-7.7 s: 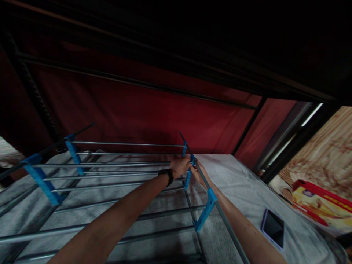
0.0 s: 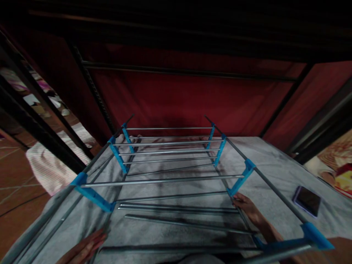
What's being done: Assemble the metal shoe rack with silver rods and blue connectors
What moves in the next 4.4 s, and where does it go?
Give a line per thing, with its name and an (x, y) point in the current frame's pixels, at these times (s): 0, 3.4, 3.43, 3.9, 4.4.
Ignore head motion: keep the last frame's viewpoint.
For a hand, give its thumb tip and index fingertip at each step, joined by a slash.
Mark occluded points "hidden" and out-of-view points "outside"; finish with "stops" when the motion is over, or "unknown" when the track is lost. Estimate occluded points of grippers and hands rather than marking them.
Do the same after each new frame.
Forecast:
silver shoe rack frame with blue connectors: (171, 172) (179, 168) stops
right hand: (232, 200)/(234, 202) (149, 173)/(145, 174) stops

